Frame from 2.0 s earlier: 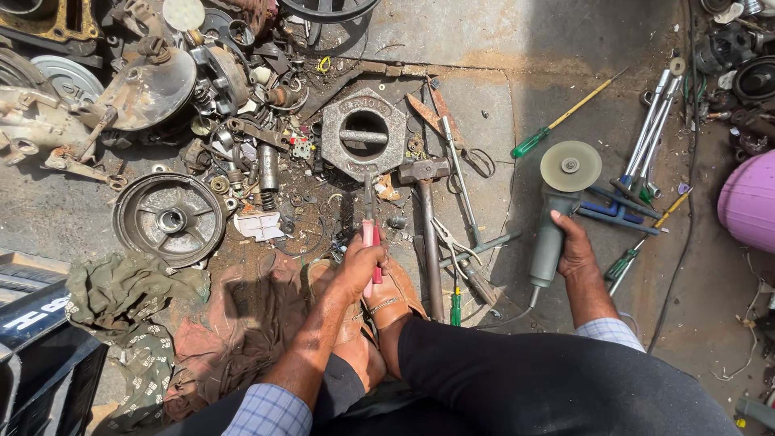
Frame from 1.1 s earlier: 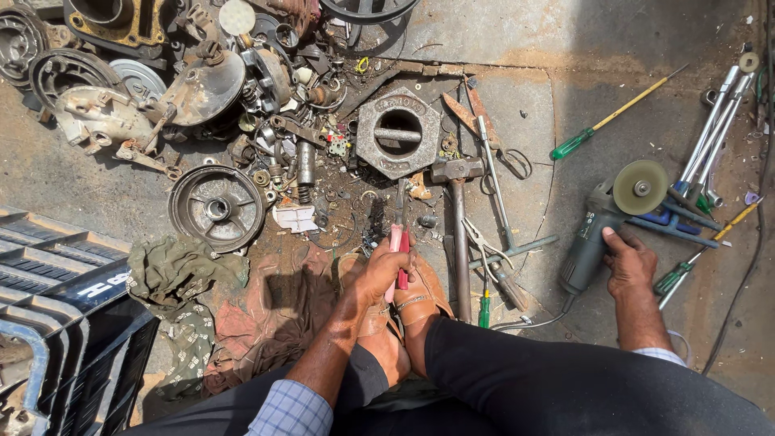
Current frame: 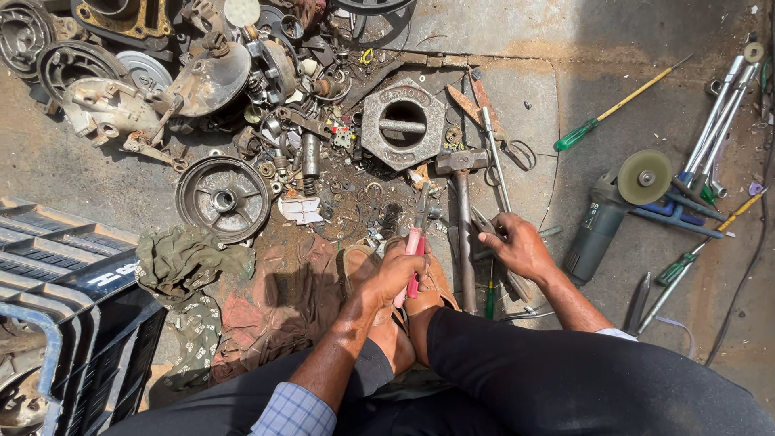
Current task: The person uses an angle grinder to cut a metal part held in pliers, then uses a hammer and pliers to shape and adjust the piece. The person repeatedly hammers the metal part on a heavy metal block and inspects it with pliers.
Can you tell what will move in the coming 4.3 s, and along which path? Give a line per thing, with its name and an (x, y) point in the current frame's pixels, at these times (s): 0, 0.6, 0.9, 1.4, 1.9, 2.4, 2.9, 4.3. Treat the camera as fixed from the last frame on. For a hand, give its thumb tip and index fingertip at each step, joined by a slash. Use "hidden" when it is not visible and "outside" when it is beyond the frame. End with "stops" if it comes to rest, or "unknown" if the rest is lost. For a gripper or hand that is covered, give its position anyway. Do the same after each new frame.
pink and red handled pliers: (417, 237) (444, 238) (468, 234) (487, 215) (491, 214) (496, 217) (489, 218) (470, 205)
silver long-nose pliers: (489, 230) (477, 211) (528, 212) (522, 197) (527, 194) (571, 169) (576, 176) (515, 191)
left hand: (424, 264)/(427, 251) (454, 260)/(451, 250) (472, 255)/(457, 239) (492, 235)/(470, 217) (497, 240)/(480, 227) (500, 249)/(500, 235) (493, 249)/(496, 235) (473, 224)/(460, 207)
right hand: (477, 240)/(495, 236) (475, 222)/(483, 207) (519, 219)/(531, 202) (519, 211)/(529, 196) (526, 204)/(534, 196) (537, 179)/(547, 166) (544, 182)/(557, 167) (510, 200)/(517, 174)

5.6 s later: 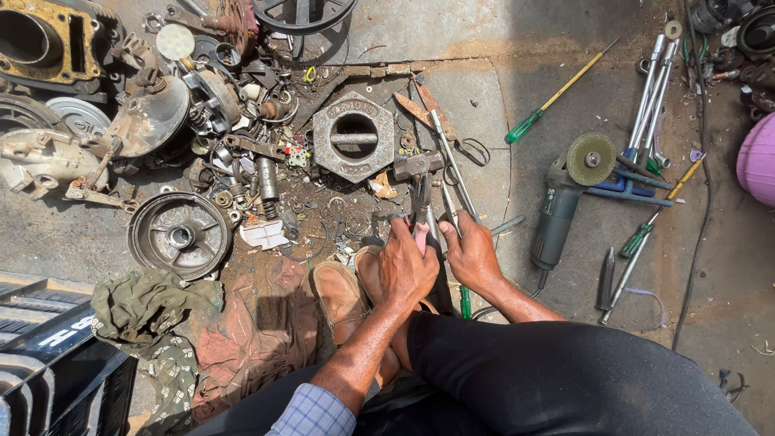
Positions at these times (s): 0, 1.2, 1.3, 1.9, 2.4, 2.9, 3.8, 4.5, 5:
pink and red handled pliers: (421, 230) (412, 229) (411, 228) (410, 230) (338, 212) (350, 223) (315, 246) (310, 255) (250, 301)
silver long-nose pliers: (452, 212) (454, 212) (454, 211) (455, 210) (480, 193) (478, 194) (486, 207) stops
tiny brass piece: hidden (428, 184) (428, 184) (430, 187) hidden hidden hidden hidden (601, 354)
left hand: (427, 245)/(407, 228) (420, 250)/(411, 230) (416, 251)/(404, 231) (413, 251)/(402, 233) (357, 230)/(351, 215) (367, 248)/(365, 233) (333, 270)/(332, 252) (326, 281)/(326, 262) (278, 303)/(281, 281)
right hand: (440, 224)/(451, 229) (446, 224)/(448, 204) (449, 223)/(451, 202) (451, 225)/(461, 231) (480, 209)/(488, 216) (485, 209)/(490, 195) (398, 191)/(393, 185) (386, 202)/(386, 198) (612, 357)/(602, 344)

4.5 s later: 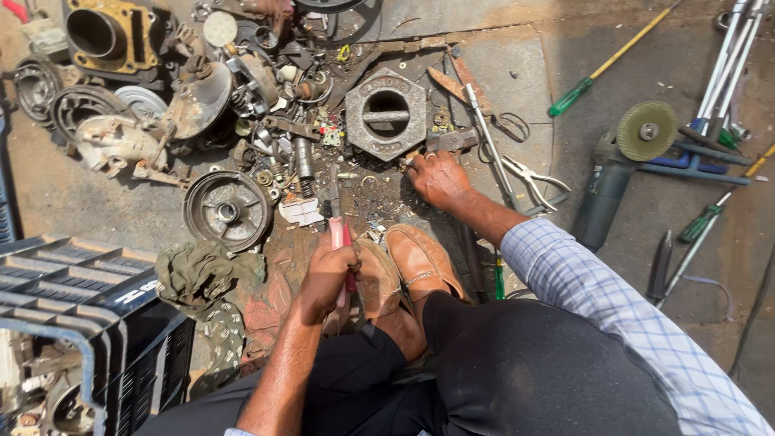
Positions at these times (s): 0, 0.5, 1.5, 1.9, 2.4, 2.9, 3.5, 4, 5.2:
pink and red handled pliers: (338, 229) (283, 272) (359, 315) (419, 312) (261, 141) (280, 228) (291, 235) (297, 228) (352, 257)
silver long-nose pliers: (532, 180) (532, 180) (532, 180) (532, 180) (532, 180) (532, 180) (524, 156) (503, 169) (497, 204)
small grey metal part: (427, 200) (427, 200) (427, 200) (427, 200) (427, 200) (427, 200) (427, 200) (427, 200) (394, 211)
left hand: (353, 255)/(354, 237) (309, 275)/(312, 255) (368, 334)/(370, 319) (432, 335)/(434, 314) (277, 164)/(271, 164) (292, 246)/(295, 232) (298, 263)/(303, 234) (306, 250)/(316, 236) (356, 288)/(366, 253)
right hand: (416, 178)/(416, 174) (663, 351)/(652, 337) outside (522, 298)/(512, 276) (456, 265)/(451, 250) (481, 209)/(472, 199) (515, 148)/(513, 140) (480, 175)/(479, 162) (380, 237)/(374, 211)

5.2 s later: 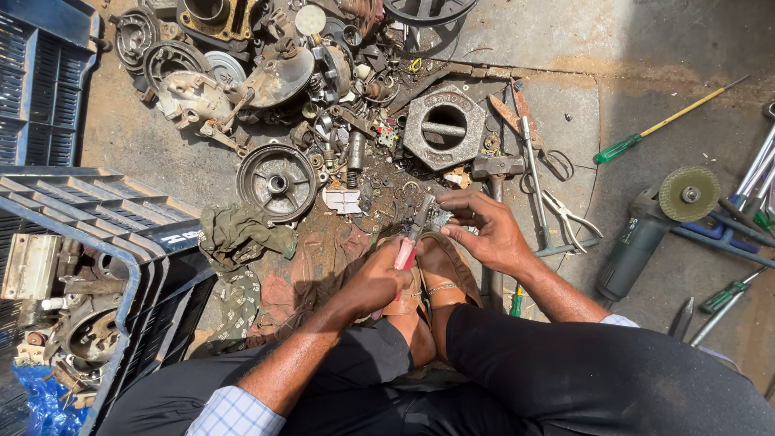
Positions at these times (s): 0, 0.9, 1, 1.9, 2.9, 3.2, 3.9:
small grey metal part: (440, 218) (454, 206) (455, 205) (453, 207) (474, 206) (461, 207) (458, 223)
left hand: (406, 278)/(420, 247) (410, 286)/(406, 237) (409, 286)/(406, 238) (413, 286)/(420, 230) (408, 288)/(404, 240) (410, 289)/(411, 243) (393, 286)/(399, 238)
right hand: (443, 231)/(443, 205) (455, 225)/(458, 200) (454, 223)/(461, 202) (455, 226)/(465, 204) (465, 226)/(476, 198) (466, 222)/(465, 202) (466, 235)/(453, 206)

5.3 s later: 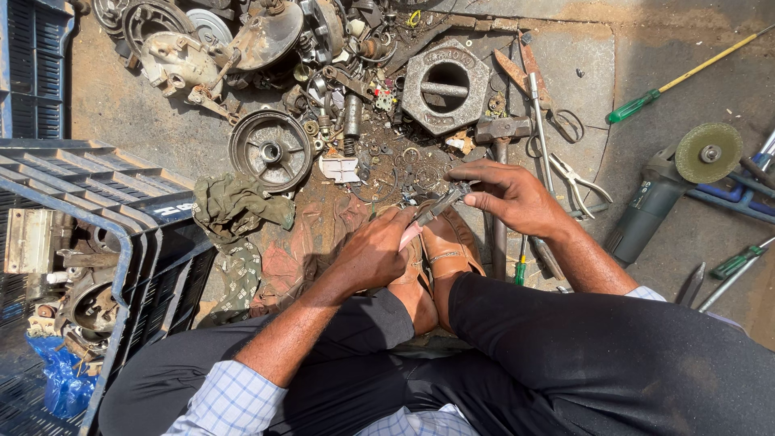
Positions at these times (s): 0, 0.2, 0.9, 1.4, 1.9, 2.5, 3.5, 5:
pink and red handled pliers: (414, 228) (413, 227) (417, 230) (413, 225) (416, 216) (419, 204) (426, 143) (397, 164)
hammer: (500, 174) (500, 174) (500, 174) (500, 174) (500, 174) (500, 174) (515, 155) (552, 103)
small grey metal part: (461, 189) (459, 188) (468, 193) (467, 189) (470, 180) (473, 166) (457, 104) (459, 135)
left hand: (400, 250)/(408, 210) (405, 249)/(411, 210) (399, 258)/(419, 209) (394, 253)/(416, 202) (403, 240)/(417, 199) (418, 231)/(415, 200) (424, 171)/(415, 158) (390, 185)/(385, 181)
right hand: (466, 198)/(453, 175) (461, 220)/(451, 174) (460, 212)/(451, 184) (458, 209)/(458, 179) (460, 197)/(462, 171) (469, 178)/(471, 153) (505, 182)/(505, 179) (540, 144)/(552, 156)

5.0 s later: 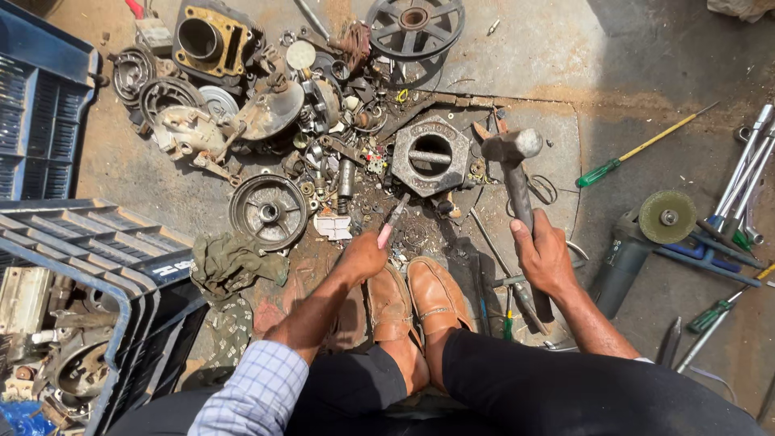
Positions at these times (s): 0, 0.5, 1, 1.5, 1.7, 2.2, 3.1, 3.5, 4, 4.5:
pink and red handled pliers: (386, 231) (368, 243) (373, 262) (408, 266) (407, 268) (407, 270) (416, 272) (416, 280) (418, 293) (421, 293)
hammer: (519, 197) (495, 216) (505, 242) stops
small grey metal part: (444, 207) (444, 207) (447, 216) (467, 223) (470, 222) (476, 222) (465, 235) stops
left hand: (380, 252)/(376, 247) (366, 262)/(368, 248) (371, 285)/(374, 261) (393, 292)/(398, 252) (393, 295)/(399, 253) (391, 298)/(395, 253) (394, 293)/(404, 255) (401, 308)/(411, 286) (409, 323)/(430, 310) (412, 330)/(436, 303)
right hand: (515, 223)/(527, 232) (505, 246)/(524, 240) (444, 228)/(451, 209) (473, 233)/(465, 203) (482, 228)/(468, 200) (486, 231)/(478, 208) (472, 232)/(462, 221) (470, 251)/(456, 223) (473, 248)/(454, 227) (471, 243)/(464, 229)

